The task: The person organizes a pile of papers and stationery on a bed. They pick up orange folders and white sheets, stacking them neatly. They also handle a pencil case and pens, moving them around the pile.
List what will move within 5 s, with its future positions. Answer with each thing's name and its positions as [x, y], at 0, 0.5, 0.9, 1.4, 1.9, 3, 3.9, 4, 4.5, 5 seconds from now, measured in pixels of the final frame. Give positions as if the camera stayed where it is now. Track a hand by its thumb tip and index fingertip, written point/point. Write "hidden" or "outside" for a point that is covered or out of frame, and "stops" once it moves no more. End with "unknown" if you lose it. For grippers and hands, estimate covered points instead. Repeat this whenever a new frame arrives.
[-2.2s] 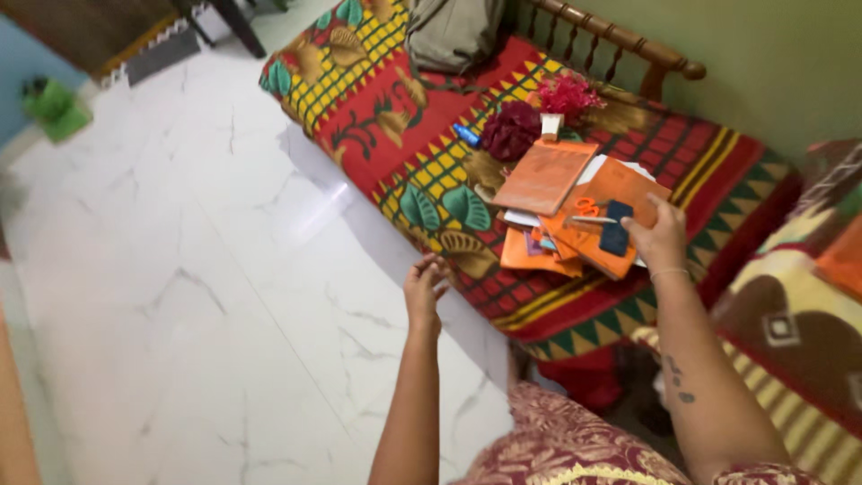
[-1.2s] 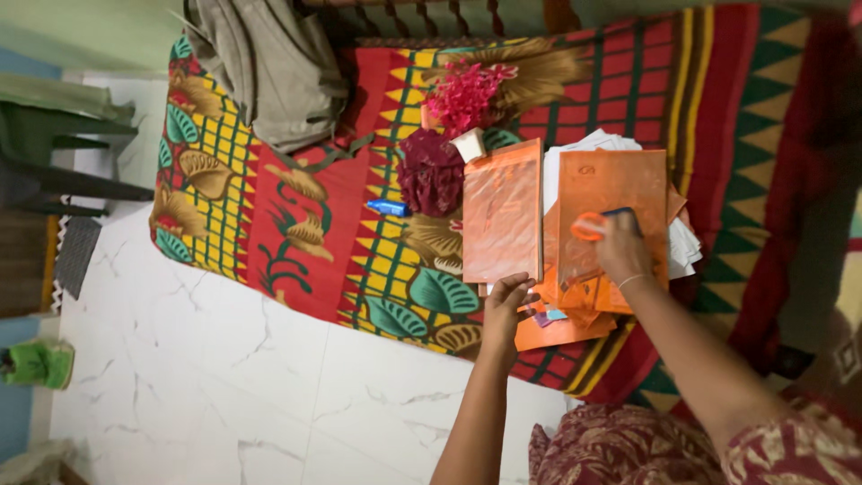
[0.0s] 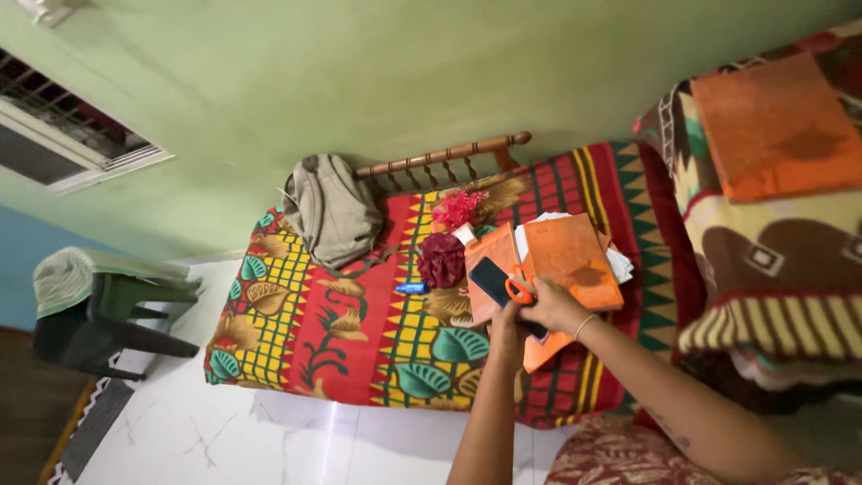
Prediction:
dark blue pencil case lid: [501, 291] [523, 359] [583, 376] [833, 392] outside outside outside outside outside outside
orange-handled scissors and pen: [520, 290] [573, 349] [690, 398] outside outside outside outside outside outside outside
left hand: [516, 296]/[522, 287] [533, 364]/[535, 350] [598, 385]/[591, 370] outside/[857, 404] outside outside outside outside outside outside
right hand: [518, 315]/[533, 291] [552, 366]/[561, 345] [657, 417]/[672, 392] outside outside outside outside outside outside outside

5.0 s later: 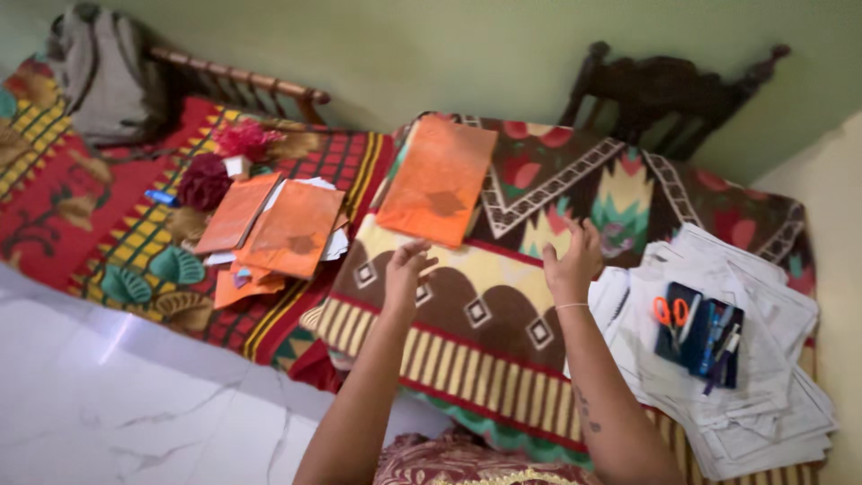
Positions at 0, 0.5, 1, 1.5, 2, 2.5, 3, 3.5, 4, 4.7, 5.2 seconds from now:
pale orange plastic folder: [237, 213] [237, 213] [237, 213] [237, 213] [237, 213] [268, 223] [215, 212] [146, 237] [238, 236] [437, 202] [473, 207]
left hand: [422, 256]/[424, 244] [190, 328]/[188, 316] [27, 438]/[23, 428] [70, 335]/[73, 328] [178, 234]/[186, 232] [189, 236]/[197, 235] [151, 251]/[162, 249] [98, 268]/[121, 259] [156, 262]/[177, 233] [361, 235]/[369, 196] [325, 241]/[332, 225]
right hand: [546, 247]/[567, 221] [317, 280]/[320, 254] [158, 293]/[151, 267] [201, 234]/[206, 213] [284, 243]/[296, 239] [277, 264]/[288, 262] [243, 224]/[247, 219] [144, 250]/[153, 239] [237, 290]/[253, 276] [451, 268]/[460, 261] [465, 257]/[500, 251]

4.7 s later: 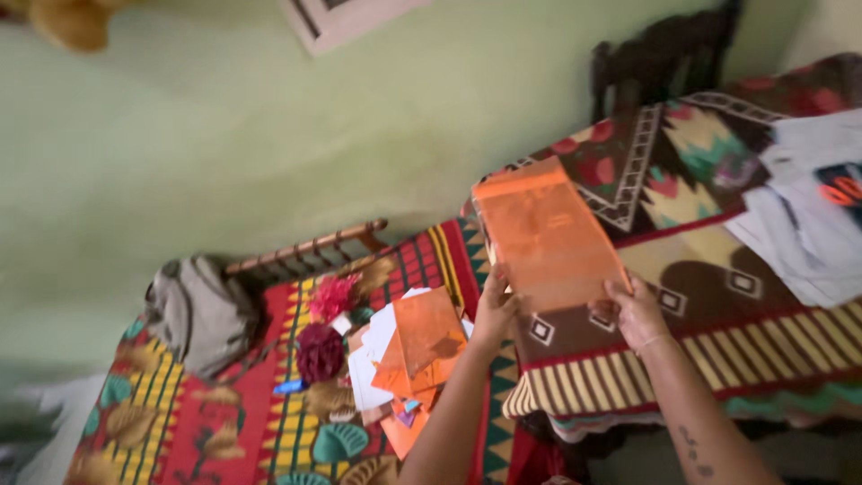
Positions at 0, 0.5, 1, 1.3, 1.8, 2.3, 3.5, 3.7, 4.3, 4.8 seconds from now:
orange plastic folder: [431, 337] [431, 337] [431, 337] [431, 337] [431, 337] [443, 338] [423, 272] [492, 226] [560, 232] [558, 229]
left hand: [520, 298]/[502, 263] [481, 326]/[475, 309] [394, 384]/[391, 374] [358, 401]/[357, 394] [338, 389]/[339, 382] [369, 386]/[371, 381] [412, 339]/[416, 330] [449, 313]/[453, 305] [461, 325]/[463, 317] [393, 379]/[394, 373]
right hand: [608, 283]/[608, 273] [599, 270]/[624, 248] [506, 273]/[514, 255] [442, 311]/[442, 297] [421, 338]/[421, 327] [464, 364]/[479, 350] [455, 291]/[454, 278] [524, 257]/[526, 244] [564, 258]/[574, 237] [465, 313]/[464, 302]

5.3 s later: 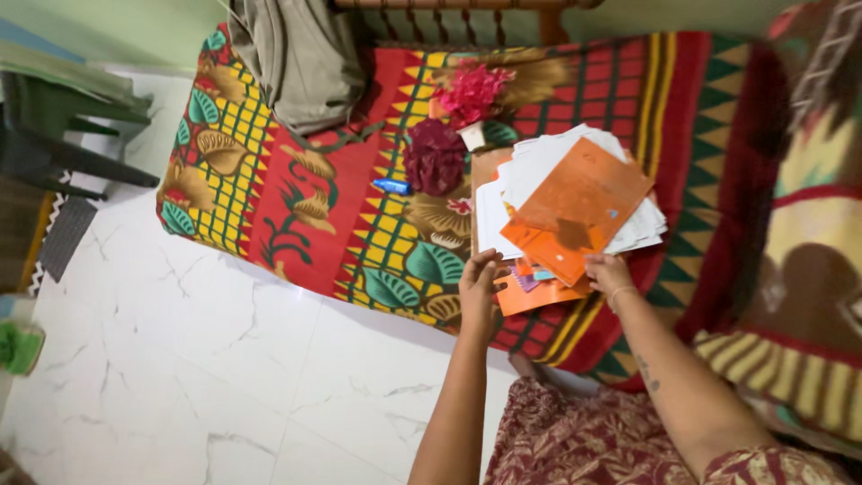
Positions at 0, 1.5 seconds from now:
orange plastic folder: [578, 210] outside
left hand: [491, 267]/[492, 256] outside
right hand: [583, 264]/[583, 254] outside

